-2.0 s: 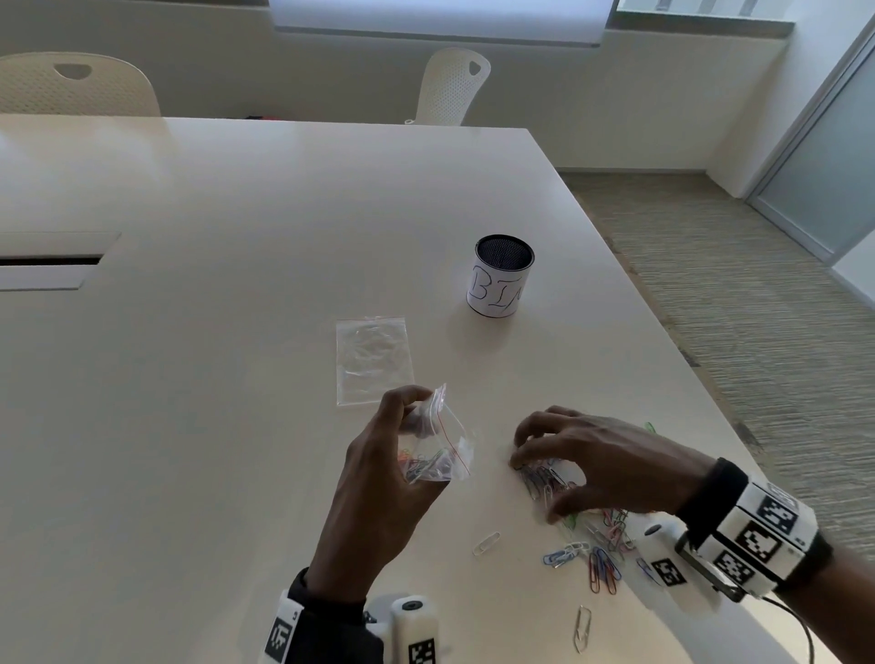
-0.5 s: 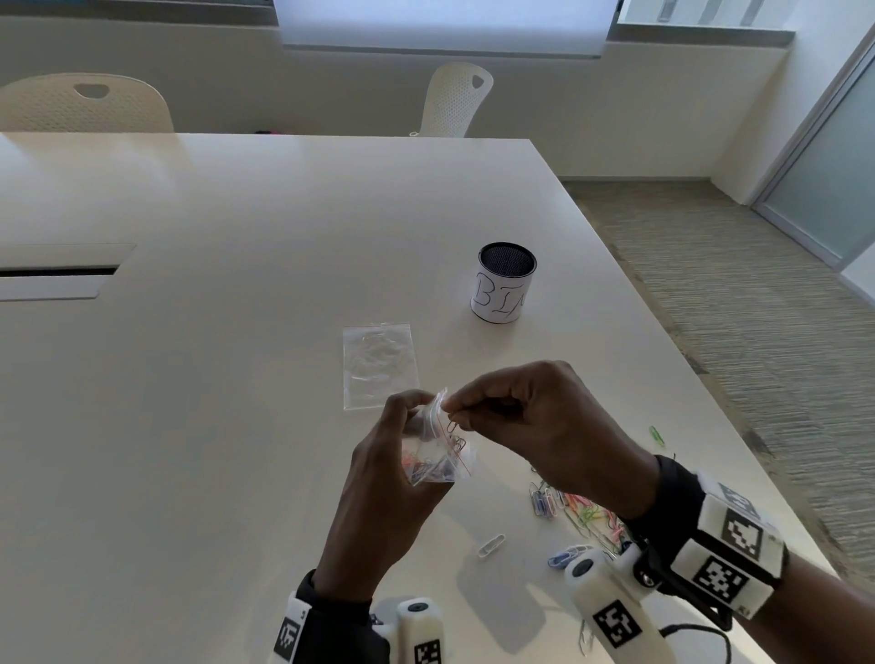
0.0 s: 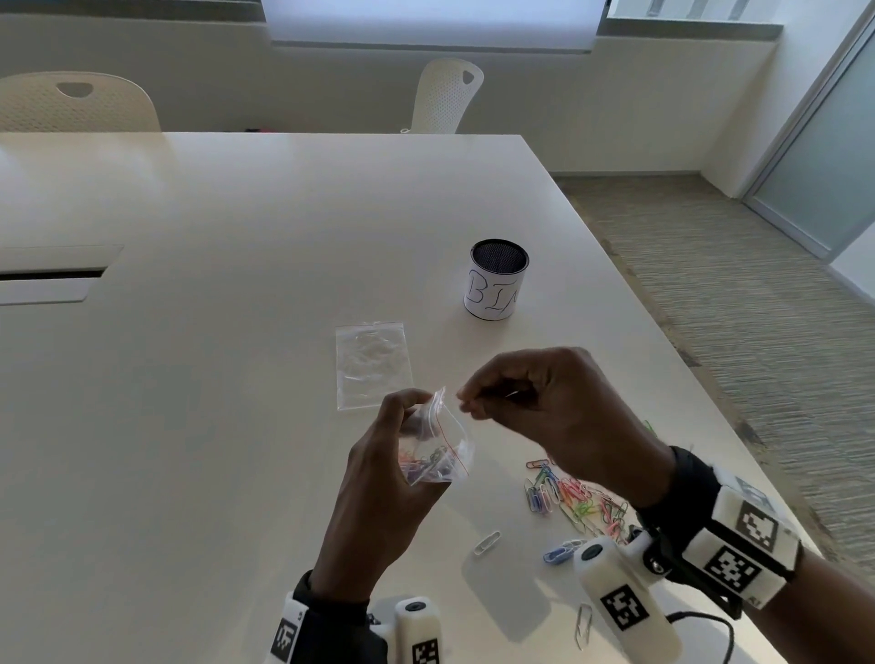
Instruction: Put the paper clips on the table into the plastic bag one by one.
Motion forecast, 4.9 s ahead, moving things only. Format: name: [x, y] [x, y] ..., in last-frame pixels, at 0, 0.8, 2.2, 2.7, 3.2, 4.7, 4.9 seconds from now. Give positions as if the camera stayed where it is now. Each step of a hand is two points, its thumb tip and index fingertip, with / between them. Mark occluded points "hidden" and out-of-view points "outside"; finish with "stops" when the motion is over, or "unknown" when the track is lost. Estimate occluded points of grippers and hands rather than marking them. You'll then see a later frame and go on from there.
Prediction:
bunch of colored paper clips: [577, 504] [582, 502] [577, 502] [576, 508] [576, 508] [560, 507] [563, 511]
right hand: [477, 407]/[469, 397] [602, 435]/[596, 441] [570, 469]/[558, 467] [515, 425]/[510, 411] [459, 434]/[450, 416] [522, 489]/[520, 463] [540, 478]/[530, 476]

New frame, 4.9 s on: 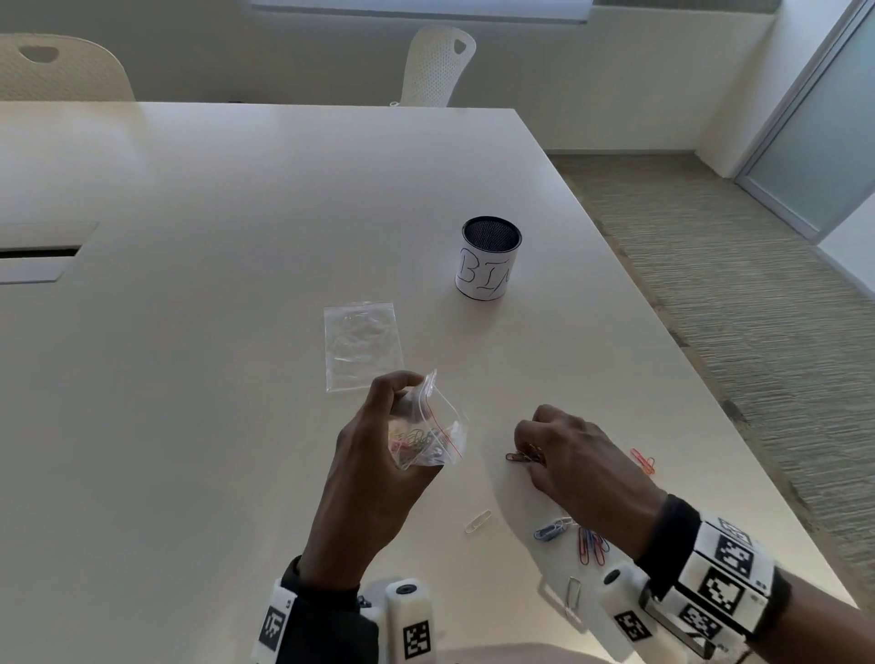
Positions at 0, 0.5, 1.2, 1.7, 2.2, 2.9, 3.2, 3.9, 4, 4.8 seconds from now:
bunch of colored paper clips: [554, 490] [570, 489] [571, 498] [571, 498] [571, 498] [578, 518] [582, 527] [586, 524] [588, 524] [590, 506]
right hand: [531, 458]/[522, 456] [542, 445]/[542, 439] [451, 426]/[450, 421] [439, 403]/[433, 394] [536, 418]/[528, 418] [486, 531]/[481, 526] [538, 487]/[524, 463] [560, 541]/[535, 511] [569, 538]/[538, 510] [534, 452]/[530, 446]

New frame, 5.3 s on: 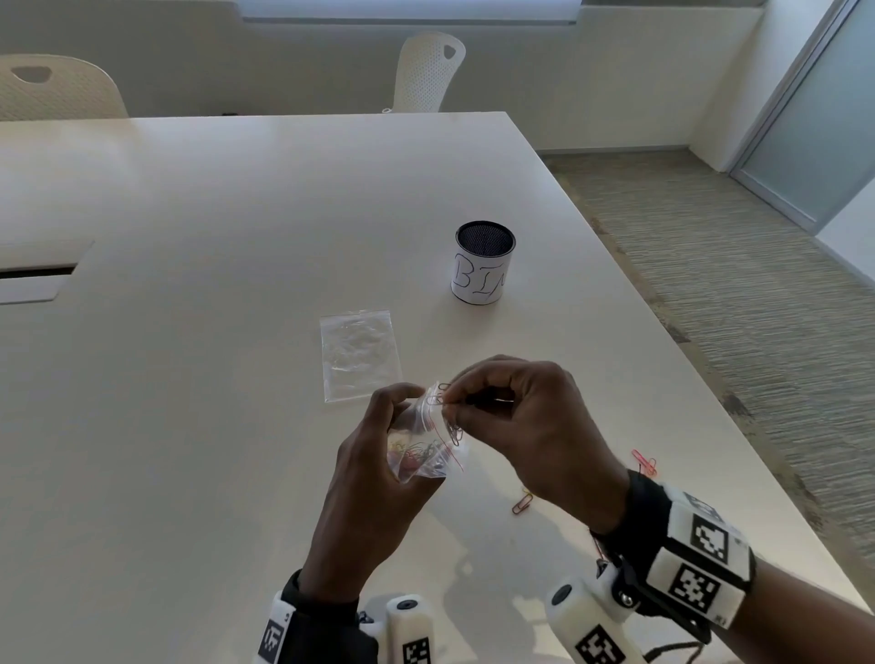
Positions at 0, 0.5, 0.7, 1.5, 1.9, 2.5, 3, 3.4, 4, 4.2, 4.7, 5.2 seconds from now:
bunch of colored paper clips: [596, 523] [603, 538] [603, 538] [603, 515] [600, 521] [578, 504] [551, 467] [547, 464] [538, 467] [540, 464] [535, 479] [535, 479]
large silver paper clip: [577, 606] [577, 606] [577, 606] [577, 606] [585, 608] [511, 541] stops
right hand: [453, 416]/[452, 403] [468, 415]/[457, 410] [479, 408]/[471, 402] [608, 524]/[606, 485] [574, 622]/[587, 495] [561, 598]/[585, 454] [543, 525]/[560, 418] [524, 509]/[563, 391] [543, 445]/[536, 445] [545, 434]/[540, 431] [454, 427]/[445, 416] [482, 394]/[480, 388]

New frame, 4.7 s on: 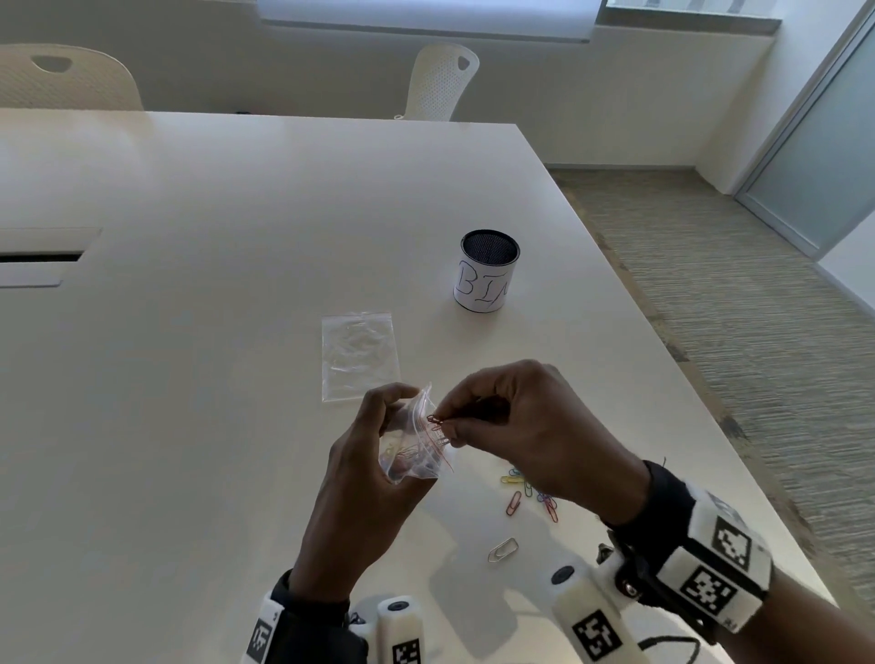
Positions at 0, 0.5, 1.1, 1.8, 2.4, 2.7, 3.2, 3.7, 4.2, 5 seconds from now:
clear zip bag with paper clips: [412, 440] [415, 440] [418, 440] [418, 439] [417, 439] [417, 439] [409, 443] [407, 453] [401, 456] [417, 440]
bunch of colored paper clips: [529, 491] [529, 491] [514, 471] [505, 483] [511, 464] [514, 444] hidden hidden hidden [509, 483]
right hand: [450, 432]/[442, 421] [479, 401]/[478, 394] [512, 491]/[512, 438] [499, 484]/[502, 486] [527, 442]/[521, 440] [516, 425]/[512, 418] [428, 427]/[418, 436] [424, 435]/[412, 453] [411, 422]/[378, 417] [496, 500]/[487, 493]

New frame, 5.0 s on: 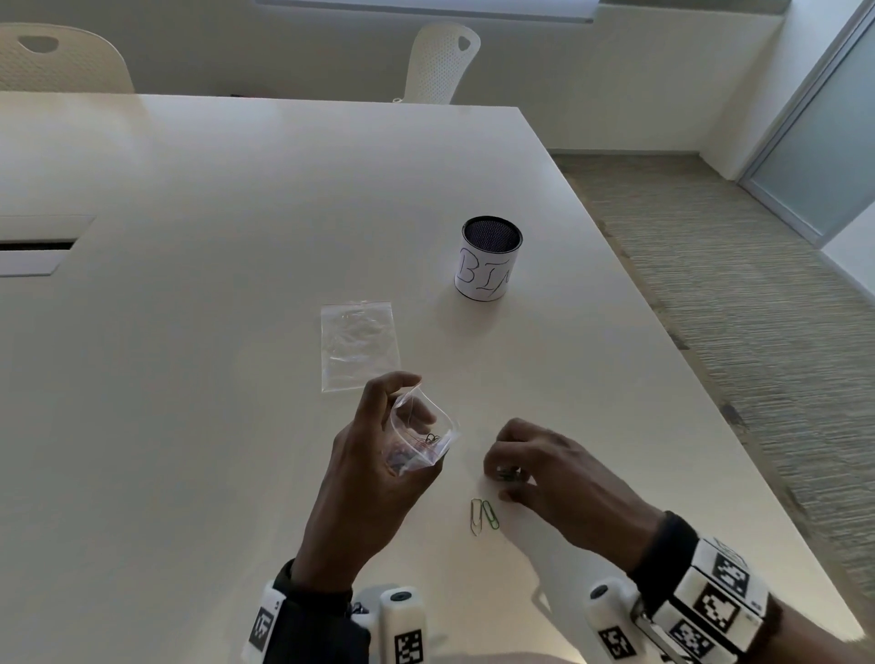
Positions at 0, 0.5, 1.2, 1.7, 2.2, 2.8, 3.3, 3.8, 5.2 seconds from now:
bunch of colored paper clips: [511, 474] [514, 469] [518, 460] [518, 460] hidden hidden hidden [419, 424] hidden
right hand: [498, 490]/[489, 483] [502, 458]/[488, 453] [459, 405]/[457, 402] [493, 415]/[485, 389] [507, 469]/[510, 481] [499, 452]/[500, 452] [498, 452]/[502, 458] [429, 416]/[418, 414] [491, 493]/[491, 494]

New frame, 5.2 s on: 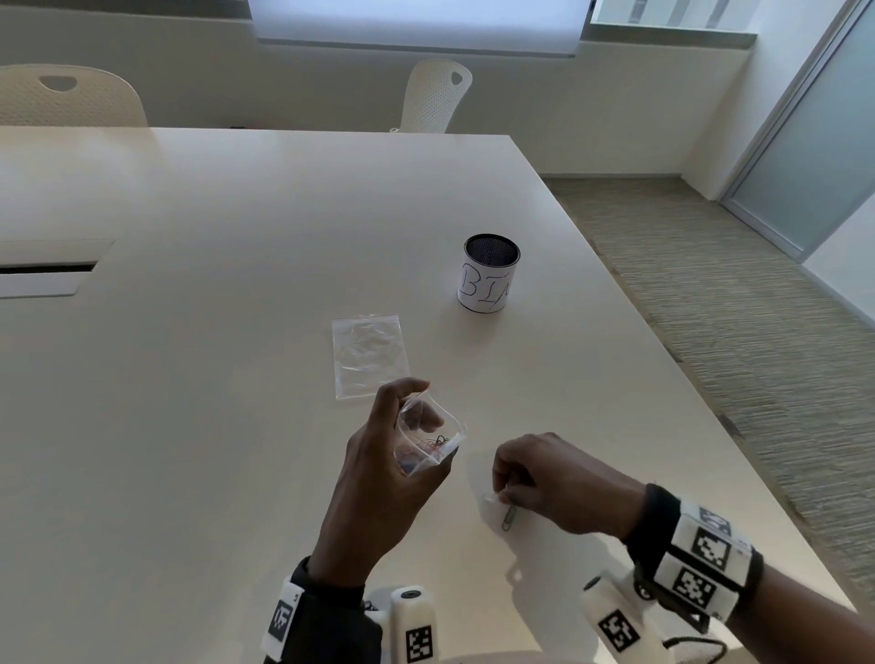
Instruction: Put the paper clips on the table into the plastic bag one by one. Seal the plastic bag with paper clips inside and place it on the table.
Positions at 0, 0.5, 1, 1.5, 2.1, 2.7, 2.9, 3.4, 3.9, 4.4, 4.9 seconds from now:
clear zip bag with paper clips: [428, 434] [425, 434] [424, 433] [423, 432] [428, 433] [418, 429] [423, 428] [461, 422] [466, 397] [476, 401] [471, 422]
large silver paper clip: [495, 496] [503, 482] hidden hidden [490, 400] hidden hidden hidden hidden hidden hidden
green paper clip: [509, 518] [509, 518] [503, 486] [500, 454] [496, 405] hidden hidden hidden hidden hidden hidden
left hand: [452, 451]/[428, 392] [452, 451]/[425, 392] [448, 453]/[423, 391] [447, 452]/[423, 390] [451, 451]/[429, 391] [452, 448]/[428, 385] [457, 452]/[437, 385] [424, 406]/[440, 381] [448, 405]/[435, 408] [454, 394]/[455, 372] [476, 446]/[478, 407]
right hand: [501, 489]/[500, 490] [504, 471]/[490, 469] [493, 495]/[494, 493] [497, 486]/[498, 494] [488, 396]/[487, 393] [428, 447]/[436, 432] [425, 459]/[436, 454] [472, 407]/[471, 409] [509, 388]/[508, 389] [497, 419]/[502, 374] [476, 394]/[479, 399]

